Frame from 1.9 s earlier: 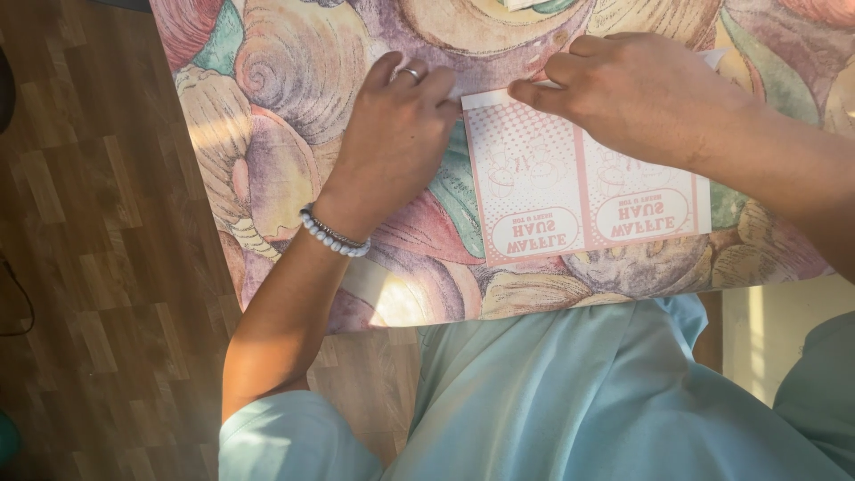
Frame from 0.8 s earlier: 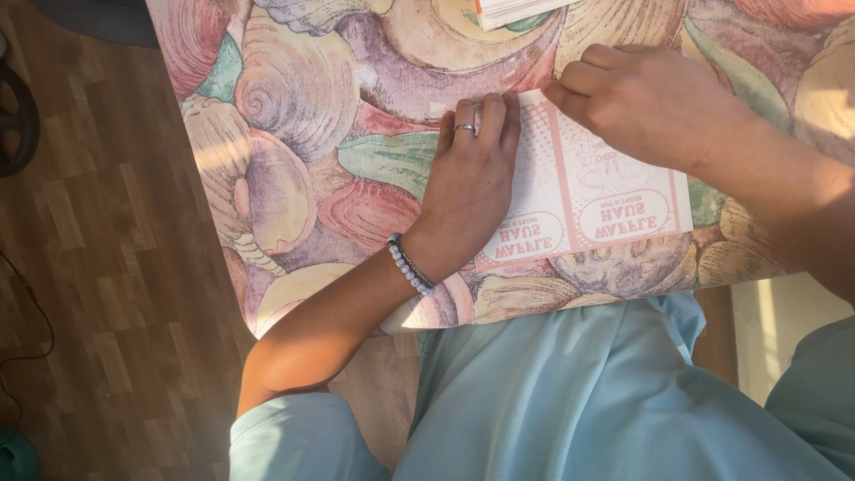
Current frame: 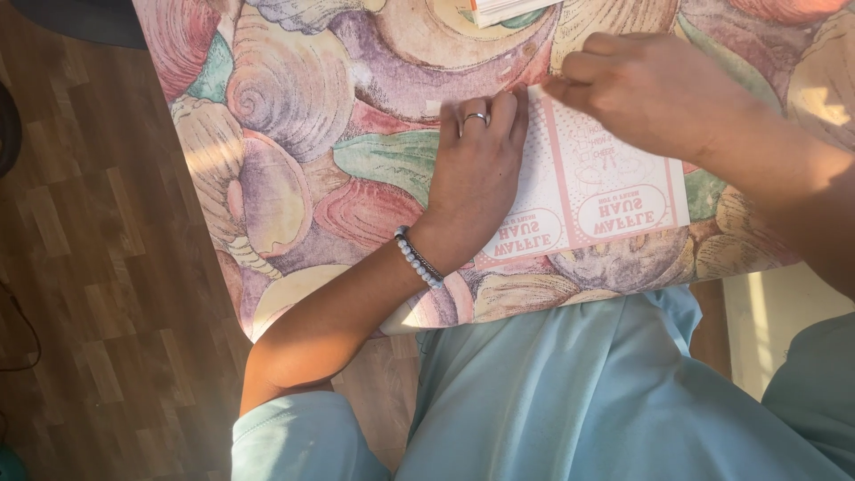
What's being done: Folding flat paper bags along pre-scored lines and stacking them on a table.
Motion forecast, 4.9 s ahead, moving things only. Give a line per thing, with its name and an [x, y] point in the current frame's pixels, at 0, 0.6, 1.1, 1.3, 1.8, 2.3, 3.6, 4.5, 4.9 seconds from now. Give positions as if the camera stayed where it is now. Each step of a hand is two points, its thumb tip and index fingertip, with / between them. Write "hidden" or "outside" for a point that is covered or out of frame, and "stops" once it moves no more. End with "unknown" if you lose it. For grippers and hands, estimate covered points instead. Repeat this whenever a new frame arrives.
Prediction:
left hand: [499, 132]/[515, 85] [500, 125]/[537, 77] [518, 128]/[535, 76] [517, 122]/[530, 81] [515, 121]/[552, 74] [521, 118]/[553, 69] [547, 110]/[581, 70] [470, 140]/[496, 89] [467, 139]/[502, 90]
right hand: [590, 86]/[564, 88] [614, 81]/[576, 86] [628, 75]/[593, 76] [641, 83]/[600, 73] [636, 75]/[609, 82] [624, 86]/[592, 79] [639, 70]/[660, 81] [692, 67]/[660, 80] [623, 83]/[598, 91]

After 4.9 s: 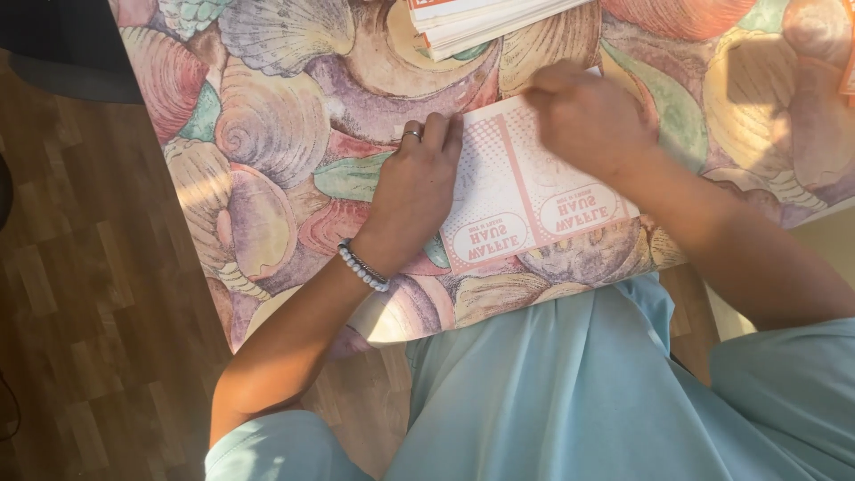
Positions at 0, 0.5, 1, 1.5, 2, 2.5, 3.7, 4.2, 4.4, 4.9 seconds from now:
orange and white Waffle Haus paper bag: [517, 178] [516, 179] [616, 115] [551, 82] [551, 121] [592, 188] [540, 190] stops
left hand: [429, 159]/[454, 115] [526, 148]/[511, 86] [563, 97]/[554, 63] [502, 76]/[492, 93] [503, 90]/[496, 106] [534, 167]/[525, 147] [468, 164]/[444, 123] [469, 164]/[445, 117] [466, 165]/[445, 121] [464, 164]/[445, 126]
right hand: [557, 102]/[539, 110] [594, 87]/[578, 79] outside [760, 86]/[791, 51] outside [491, 44]/[498, 51] [454, 116]/[455, 113] [454, 115]/[472, 121] [463, 116]/[490, 126] [472, 125]/[490, 131]

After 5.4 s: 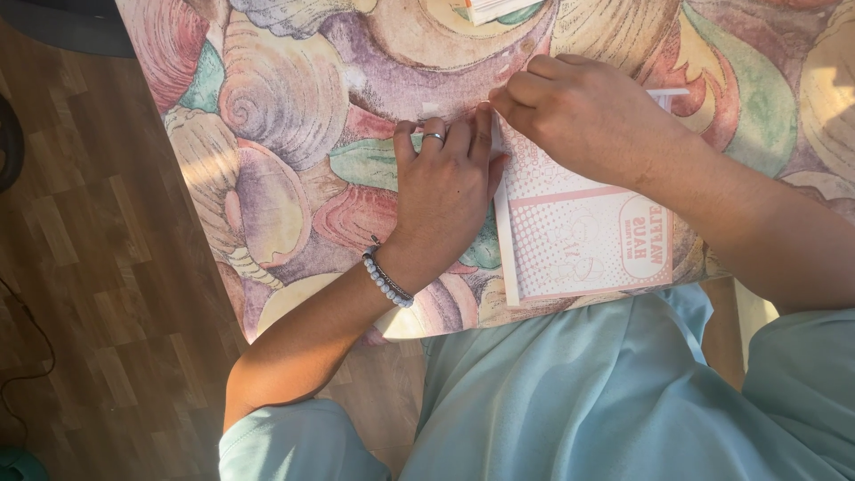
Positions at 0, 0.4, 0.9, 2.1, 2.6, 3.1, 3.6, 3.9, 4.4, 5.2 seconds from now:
left hand: [503, 154]/[483, 104] [501, 153]/[483, 106] [508, 155]/[486, 100] [509, 154]/[480, 88] [502, 152]/[519, 89] [509, 153]/[522, 95] [513, 150]/[533, 92] [513, 145]/[534, 88] [515, 137]/[552, 88] [532, 135]/[573, 85]
right hand: [524, 112]/[522, 109] [515, 108]/[531, 115] [513, 109]/[526, 110] [530, 105]/[531, 111] [637, 82]/[605, 84] [663, 101]/[615, 89] [667, 106]/[595, 95] [664, 95]/[593, 91] [656, 98]/[605, 91] [652, 97]/[650, 108]

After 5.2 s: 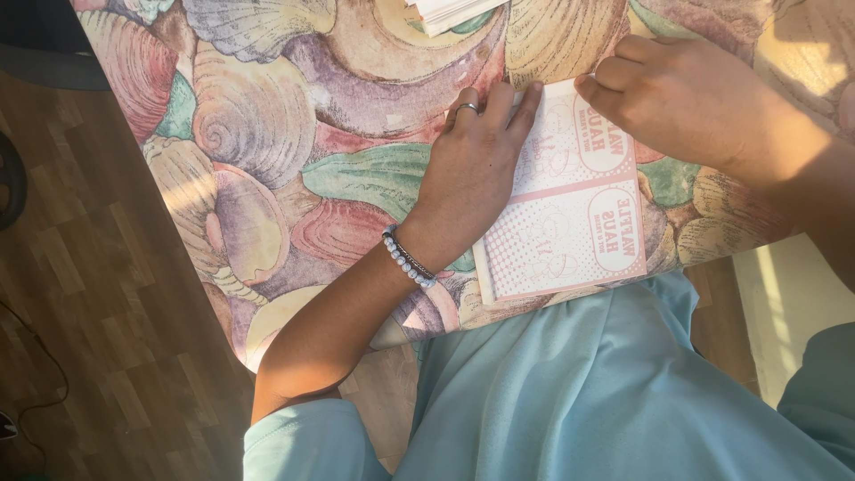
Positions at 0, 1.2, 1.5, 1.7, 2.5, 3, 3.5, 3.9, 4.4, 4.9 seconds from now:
orange and white Waffle Haus paper bag: [556, 188] [553, 192] [549, 194] [551, 196] [550, 193] [555, 189] [558, 190] [554, 194] [593, 71] [608, 57]
left hand: [499, 135]/[533, 82] [492, 125]/[509, 90] [513, 132]/[545, 92] [524, 147]/[551, 109] [537, 208]/[540, 190] [506, 142]/[500, 96] [507, 142]/[493, 100] [503, 145]/[496, 110] [488, 62]/[485, 30] [490, 69]/[498, 46]
right hand: [614, 89]/[613, 99] [579, 89]/[564, 92] [596, 97]/[565, 96] [599, 97]/[567, 94] [591, 98]/[559, 90] [612, 93]/[588, 80] [563, 103]/[538, 98] [587, 87]/[588, 72] [636, 51]/[662, 1] [652, 53]/outside

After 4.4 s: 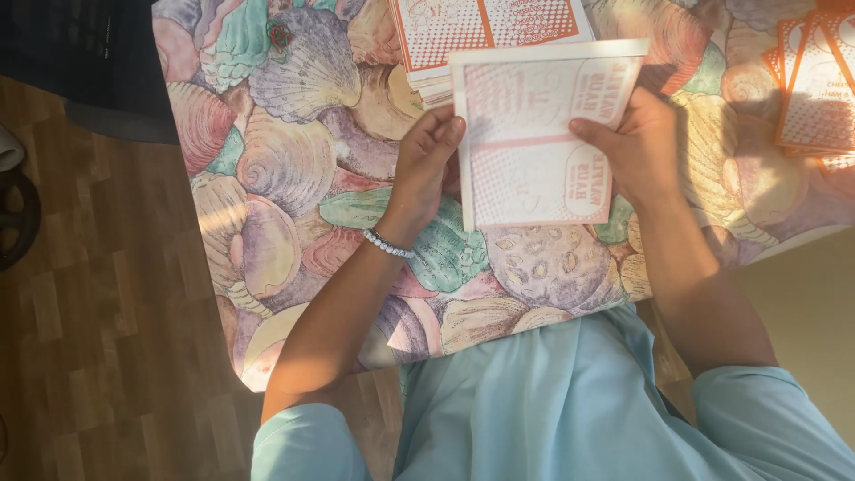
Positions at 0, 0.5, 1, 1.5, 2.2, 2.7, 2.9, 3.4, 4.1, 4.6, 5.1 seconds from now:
orange and white Waffle Haus paper bag: [541, 138] [550, 128] [535, 173] [507, 140] [515, 144] [507, 146] [508, 147] [504, 148] [480, 157] [447, 163] [456, 157]
left hand: [467, 125]/[466, 108] [469, 133]/[476, 119] [460, 131]/[470, 127] [458, 114]/[457, 81] [468, 138]/[459, 107] [460, 133]/[462, 117] [462, 134]/[463, 114] [461, 134]/[462, 119] [442, 126]/[442, 117] [423, 124]/[431, 127] [424, 119]/[426, 114]
right hand: [571, 127]/[583, 97] [578, 127]/[594, 83] [585, 150]/[575, 137] [613, 186]/[598, 80] [526, 132]/[551, 116] [516, 138]/[547, 125] [519, 137]/[548, 123] [520, 137]/[545, 124] [519, 144]/[544, 125] [477, 208]/[485, 161] [509, 158]/[518, 95]

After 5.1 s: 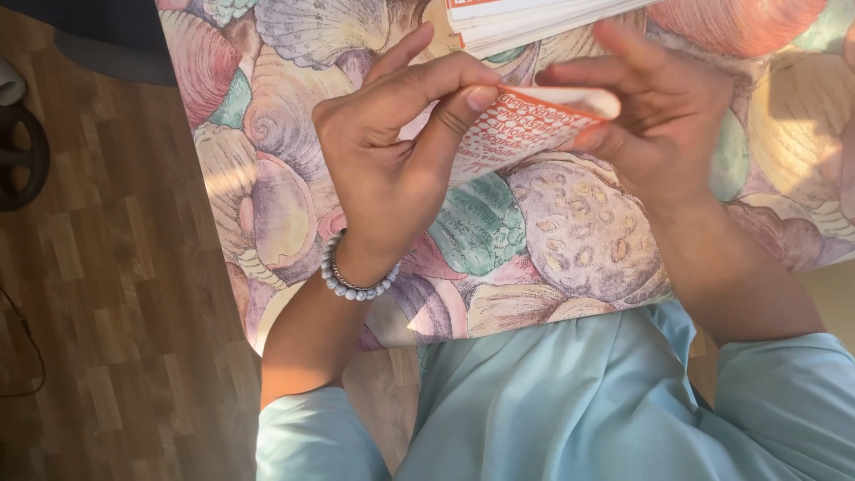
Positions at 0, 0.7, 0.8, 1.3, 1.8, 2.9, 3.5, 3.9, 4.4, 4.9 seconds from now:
orange and white Waffle Haus paper bag: [514, 131] [511, 135] [511, 144] [529, 135] [574, 126] [595, 118] [599, 115] stops
left hand: [486, 82]/[488, 75] [474, 88]/[472, 77] [476, 89]/[474, 77] [485, 91]/[482, 82] [496, 106]/[496, 113] [529, 155]/[541, 129] [538, 173]/[545, 131] [548, 178]/[559, 122] [549, 179]/[557, 130] [557, 180]/[566, 108]
right hand: [576, 131]/[599, 48] [613, 116]/[622, 95] [620, 114]/[626, 92] [631, 94]/[645, 83] [572, 35]/[633, 37] [561, 172]/[553, 176] [612, 161]/[597, 164] [615, 168]/[596, 165] [634, 161]/[620, 159] [663, 152]/[639, 149]

